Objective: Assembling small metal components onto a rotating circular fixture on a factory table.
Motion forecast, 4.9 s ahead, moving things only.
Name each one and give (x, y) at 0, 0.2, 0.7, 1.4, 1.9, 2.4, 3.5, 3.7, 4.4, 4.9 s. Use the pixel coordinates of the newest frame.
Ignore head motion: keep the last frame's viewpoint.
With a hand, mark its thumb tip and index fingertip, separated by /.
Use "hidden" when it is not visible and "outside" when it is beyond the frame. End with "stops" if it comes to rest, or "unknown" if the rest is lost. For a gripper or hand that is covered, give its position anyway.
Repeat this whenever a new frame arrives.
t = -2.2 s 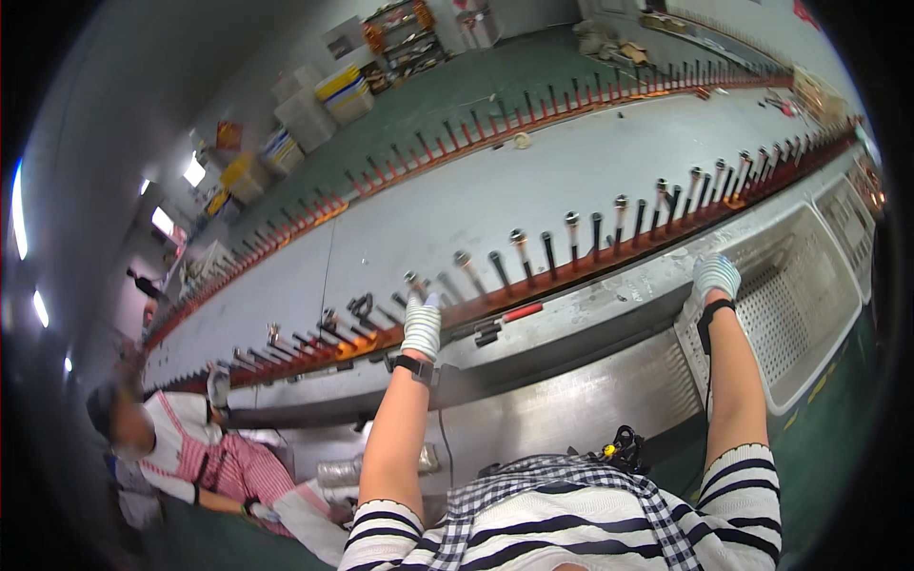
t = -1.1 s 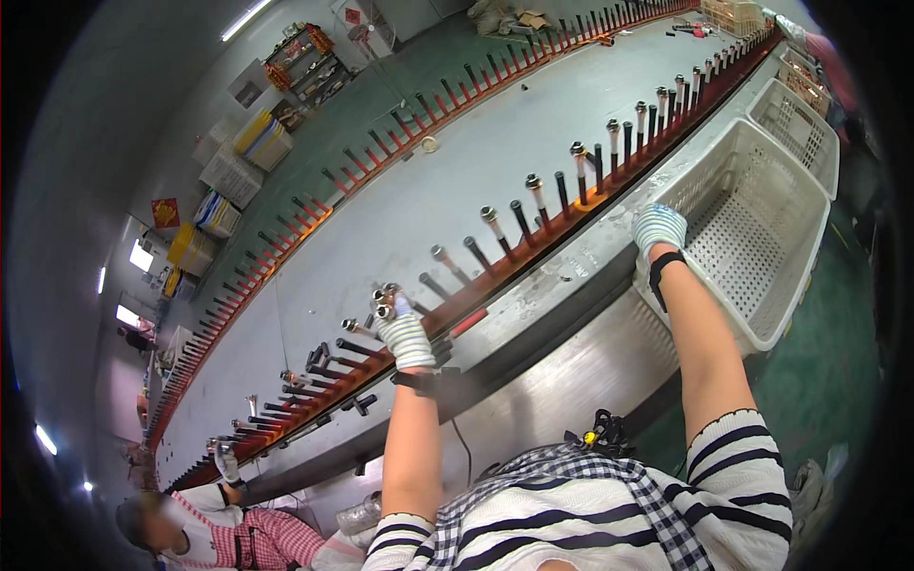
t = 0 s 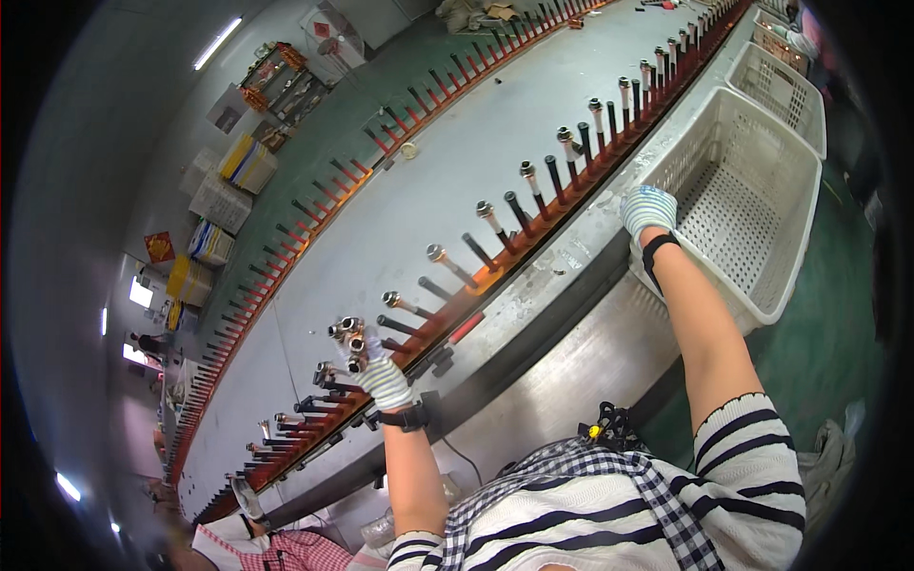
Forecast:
bunch of copper-colored metal fittings: (350, 341) (381, 322) (357, 323) (397, 296) (423, 286) (467, 288) (388, 297) (354, 373) (417, 556) hidden
left hand: (369, 331)/(348, 325) (403, 328)/(394, 308) (387, 312)/(373, 309) (426, 293)/(418, 276) (456, 291)/(448, 277) (488, 313)/(494, 293) (431, 304)/(422, 290) (390, 369)/(373, 359) (398, 559)/(407, 556) (353, 483)/(346, 471)
right hand: (630, 198)/(638, 205) (640, 199)/(643, 205) (639, 201)/(640, 205) (636, 199)/(642, 207) (634, 203)/(636, 209) (634, 203)/(635, 209) (635, 199)/(641, 203) (636, 197)/(645, 197) (640, 174)/(655, 170) (644, 182)/(661, 181)

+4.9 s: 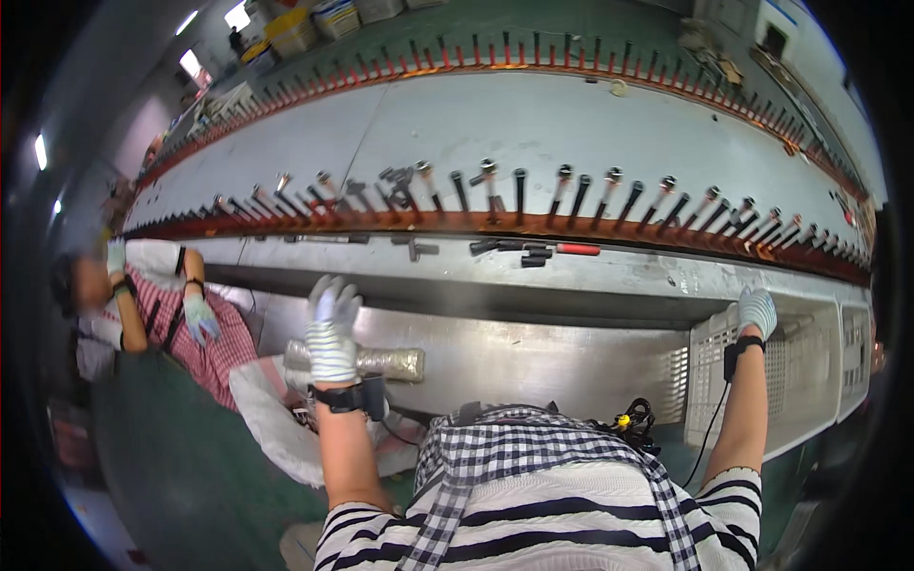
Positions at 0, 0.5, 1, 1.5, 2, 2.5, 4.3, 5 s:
bunch of copper-colored metal fittings: hidden (404, 141) (429, 163) (483, 179) (535, 178) (459, 176) (433, 191) (274, 368)
left hand: (322, 301)/(322, 283) (429, 149)/(429, 147) (450, 159)/(447, 157) (505, 184)/(497, 173) (557, 191)/(553, 186) (486, 175)/(478, 174) (455, 206)/(452, 198) (295, 366)/(294, 358)
right hand: (747, 287)/(755, 300) (753, 294)/(754, 305) (749, 287)/(749, 297) (748, 287)/(749, 299) (752, 288)/(750, 296) (753, 289)/(751, 298) (593, 241)/(596, 213) (519, 194)/(533, 178)

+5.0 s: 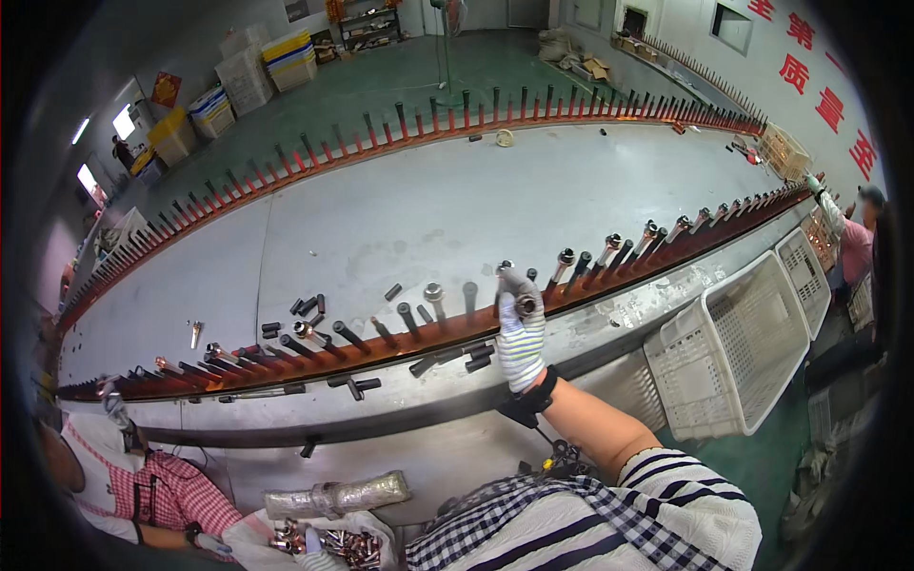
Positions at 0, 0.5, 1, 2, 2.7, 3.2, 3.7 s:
bunch of copper-colored metal fittings: (520, 293) (409, 290) (448, 300) (414, 367) (312, 559) hidden hidden
left hand: (310, 530)/(303, 521) (330, 559)/(339, 553) outside/(320, 562) outside outside (274, 442)/(263, 418) (246, 333)/(241, 321)
right hand: (492, 298)/(499, 277) (395, 300)/(400, 265) (440, 294)/(439, 281) (404, 352)/(396, 336) (334, 562)/(301, 555) (612, 331)/(624, 292) (712, 342)/(720, 340)

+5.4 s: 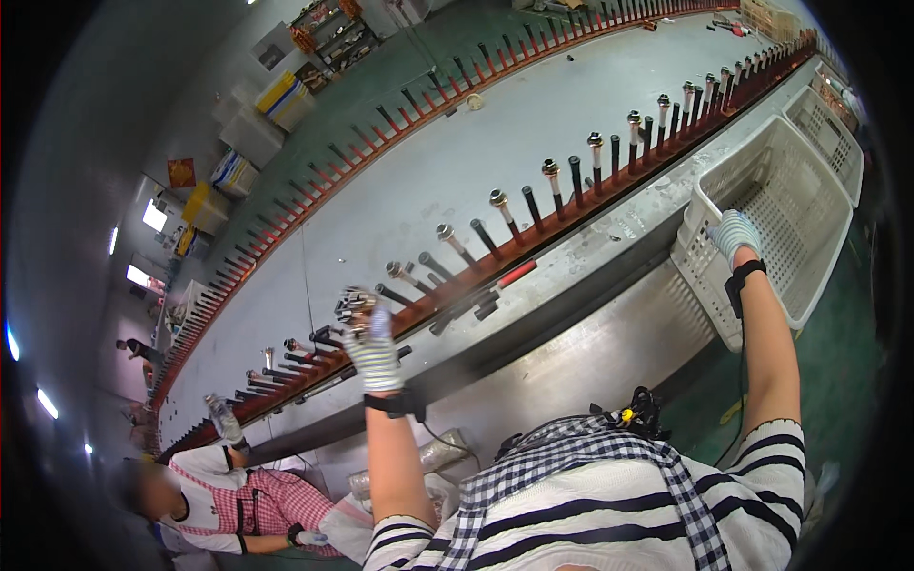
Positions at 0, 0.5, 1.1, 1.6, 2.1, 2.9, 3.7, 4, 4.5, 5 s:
bunch of copper-colored metal fittings: (356, 310) (350, 281) (426, 269) (395, 257) (469, 255) (373, 520) hidden hidden hidden hidden
bunch of copper-colored metal fittings: hidden hidden hidden hidden hidden hidden (345, 315) (311, 300) (309, 300) (363, 272)
left hand: (368, 311)/(362, 303) (380, 288)/(365, 280) (449, 270)/(434, 251) (437, 267)/(417, 250) (485, 282)/(488, 269) (383, 505)/(381, 502) (376, 309)/(366, 301) (338, 284)/(328, 277) (330, 279)/(334, 280) (393, 266)/(383, 253)
right hand: (711, 230)/(724, 224) (712, 231)/(724, 227) (710, 229)/(724, 226) (710, 228)/(721, 226) (709, 229)/(721, 226) (717, 217)/(732, 210) (698, 200)/(703, 196) stops

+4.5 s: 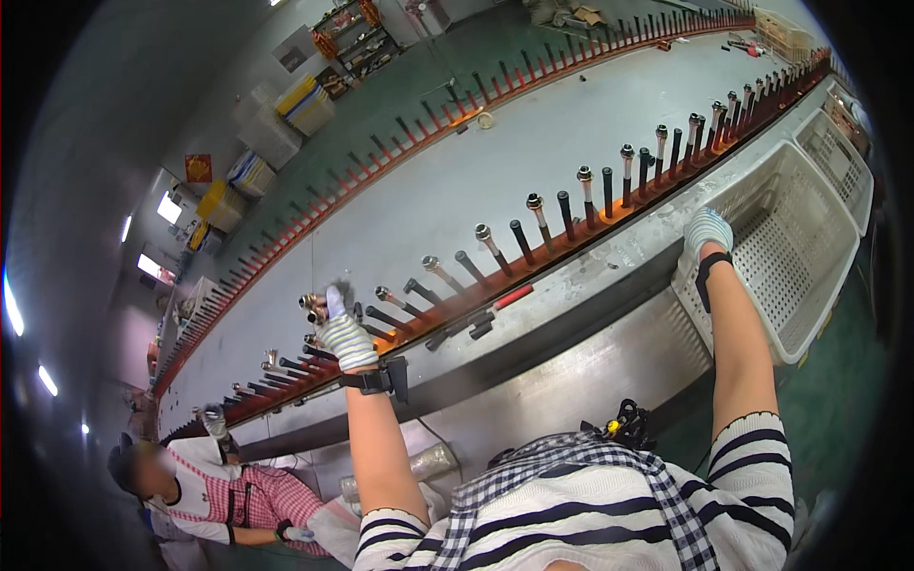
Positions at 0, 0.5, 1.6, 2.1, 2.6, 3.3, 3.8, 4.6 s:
bunch of copper-colored metal fittings: (314, 308) (365, 287) (430, 276) (390, 305) (271, 384) hidden hidden hidden
bunch of copper-colored metal fittings: hidden hidden hidden hidden hidden hidden (282, 348) (351, 321)
left hand: (335, 290)/(339, 291) (394, 283)/(386, 270) (452, 269)/(454, 270) (417, 293)/(407, 290) (297, 364)/(277, 351) (360, 482)/(358, 478) (297, 329)/(297, 329) (373, 307)/(367, 303)

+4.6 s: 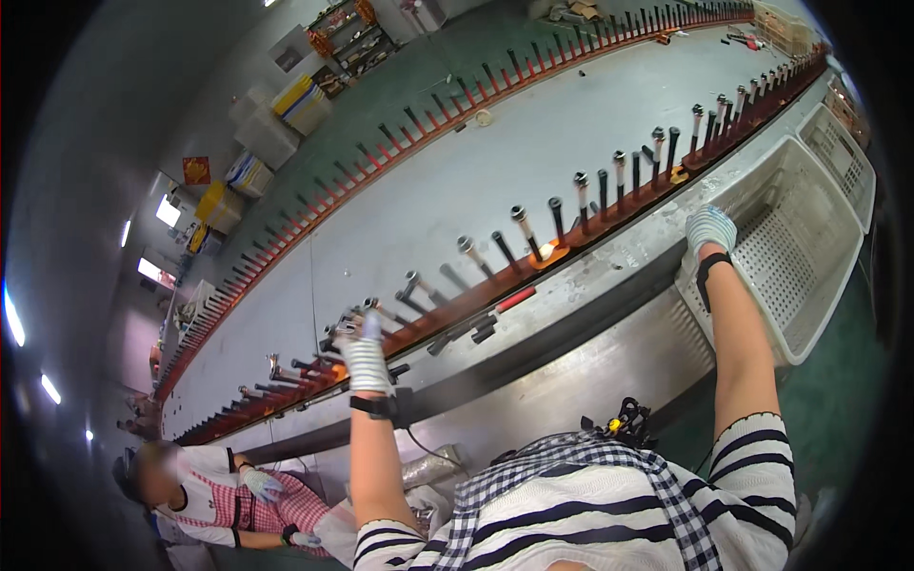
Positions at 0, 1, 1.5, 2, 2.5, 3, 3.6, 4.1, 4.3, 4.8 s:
bunch of copper-colored metal fittings: (347, 330) (372, 289) (418, 287) (397, 290) (488, 266) (494, 266) (393, 287) (339, 497) (369, 530) hidden
left hand: (369, 314)/(363, 310) (402, 286)/(401, 278) (458, 291)/(451, 286) (422, 288)/(413, 276) (521, 291)/(516, 281) (528, 289)/(524, 283) (450, 293)/(428, 276) (352, 482)/(348, 481) (370, 519)/(377, 516) (339, 476)/(342, 468)
right hand: (701, 217)/(703, 221) (702, 220)/(702, 224) (698, 219)/(698, 223) (695, 218)/(696, 223) (696, 219)/(694, 225) (697, 221)/(696, 224) (696, 218)/(696, 222) (694, 205)/(710, 201) (694, 203)/(711, 196) (690, 210)/(708, 212)

